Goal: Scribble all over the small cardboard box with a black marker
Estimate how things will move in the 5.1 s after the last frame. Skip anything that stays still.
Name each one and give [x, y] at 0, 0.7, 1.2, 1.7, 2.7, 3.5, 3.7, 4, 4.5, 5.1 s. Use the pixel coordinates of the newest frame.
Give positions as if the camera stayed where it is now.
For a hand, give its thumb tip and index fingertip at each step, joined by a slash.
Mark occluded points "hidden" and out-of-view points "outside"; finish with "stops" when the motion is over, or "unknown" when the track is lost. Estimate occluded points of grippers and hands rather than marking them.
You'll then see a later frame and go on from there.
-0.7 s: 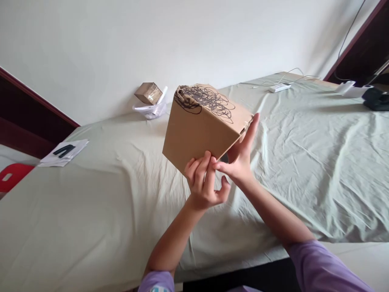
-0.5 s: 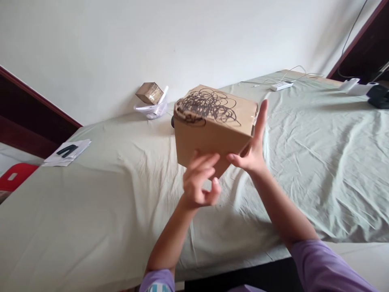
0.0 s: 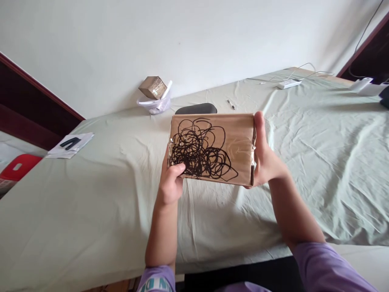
scribbled cardboard box: [212, 149] [217, 137] [213, 143] [199, 142] [197, 142] [197, 142] [197, 142] [197, 141] [197, 142] [207, 145]
black marker: hidden hidden hidden [218, 159] hidden hidden hidden [227, 153] [246, 133] [227, 166]
left hand: [185, 162]/[184, 135] [198, 162]/[180, 132] [201, 194]/[171, 125] [197, 164]/[171, 128] [195, 164]/[170, 130] [194, 163]/[171, 131] [194, 164]/[171, 131] [194, 163]/[172, 130] [195, 164]/[172, 131] [205, 166]/[186, 134]
right hand: [234, 190]/[252, 113] [234, 171]/[255, 101] [228, 173]/[244, 103] unknown

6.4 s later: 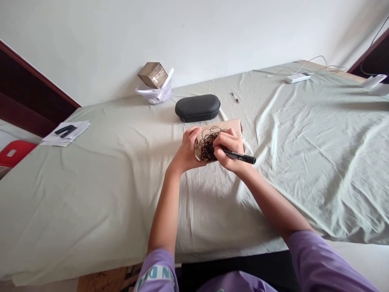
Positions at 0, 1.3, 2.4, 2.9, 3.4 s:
scribbled cardboard box: [216, 141] [194, 134] stops
black marker: [236, 156] [249, 131] [251, 148] [243, 148] [246, 134]
black marker cap: hidden [228, 119] [205, 146] [211, 151] [229, 124]
left hand: [211, 161]/[198, 129] [186, 146]/[162, 118] [203, 148]/[203, 143] [212, 158]/[210, 150] [203, 148]/[186, 119]
right hand: [216, 147]/[218, 151] [228, 124]/[235, 119] [228, 143]/[224, 141] [227, 135]/[219, 146] [234, 126]/[233, 129]

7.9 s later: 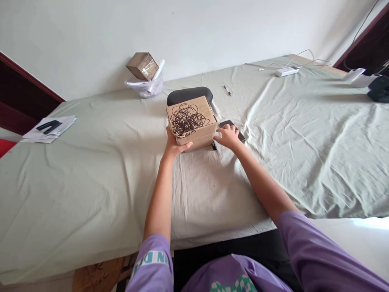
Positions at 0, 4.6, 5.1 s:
scribbled cardboard box: [192, 123] [166, 120] [184, 125]
right hand: [216, 137]/[218, 132] [208, 161]/[222, 89] [219, 166]/[274, 81]

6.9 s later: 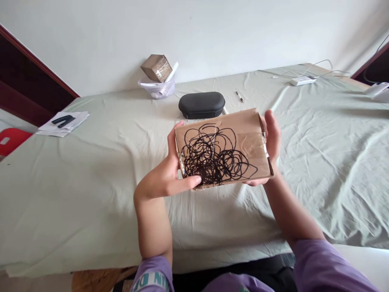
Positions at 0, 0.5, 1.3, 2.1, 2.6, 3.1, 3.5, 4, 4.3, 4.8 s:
scribbled cardboard box: [222, 149] [217, 152] [191, 142] [183, 148] [193, 148] [212, 147] [222, 150] [225, 155] [219, 149] [189, 138]
black marker: hidden hidden hidden [213, 151] [229, 137] [282, 124] [277, 152] [280, 160] [286, 145] [222, 151]
left hand: [204, 178]/[184, 120] [202, 184]/[175, 116] [184, 172]/[151, 112] [176, 159]/[159, 124] [183, 160]/[169, 123] [201, 167]/[187, 121] [207, 177]/[199, 124] [211, 181]/[204, 127] [199, 175]/[192, 123] [183, 155]/[163, 120]

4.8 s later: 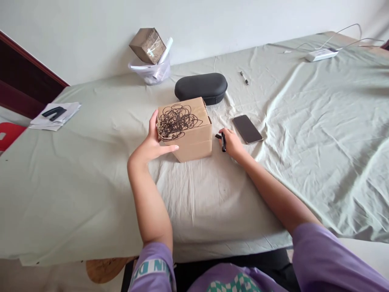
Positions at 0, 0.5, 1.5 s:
black marker: [224, 143] [238, 148] [254, 147]
black marker cap: [218, 136] [219, 129] [215, 149]
left hand: [179, 149]/[155, 110] [225, 136]/[222, 125] [209, 136]/[221, 123]
right hand: [218, 138]/[220, 136] [215, 141]/[222, 130] [229, 135]/[219, 139]

